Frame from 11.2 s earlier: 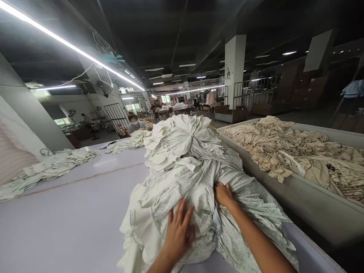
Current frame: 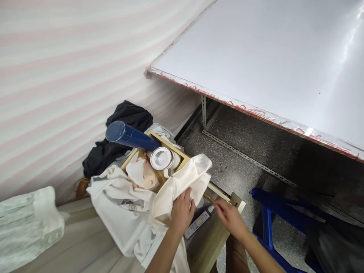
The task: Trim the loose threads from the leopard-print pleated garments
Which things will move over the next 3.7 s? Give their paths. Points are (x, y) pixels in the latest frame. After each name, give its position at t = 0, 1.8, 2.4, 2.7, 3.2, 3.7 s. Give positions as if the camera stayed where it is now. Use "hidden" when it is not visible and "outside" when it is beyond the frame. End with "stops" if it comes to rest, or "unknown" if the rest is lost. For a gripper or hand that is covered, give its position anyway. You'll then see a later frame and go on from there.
cream cloth: (182, 186) (192, 193) stops

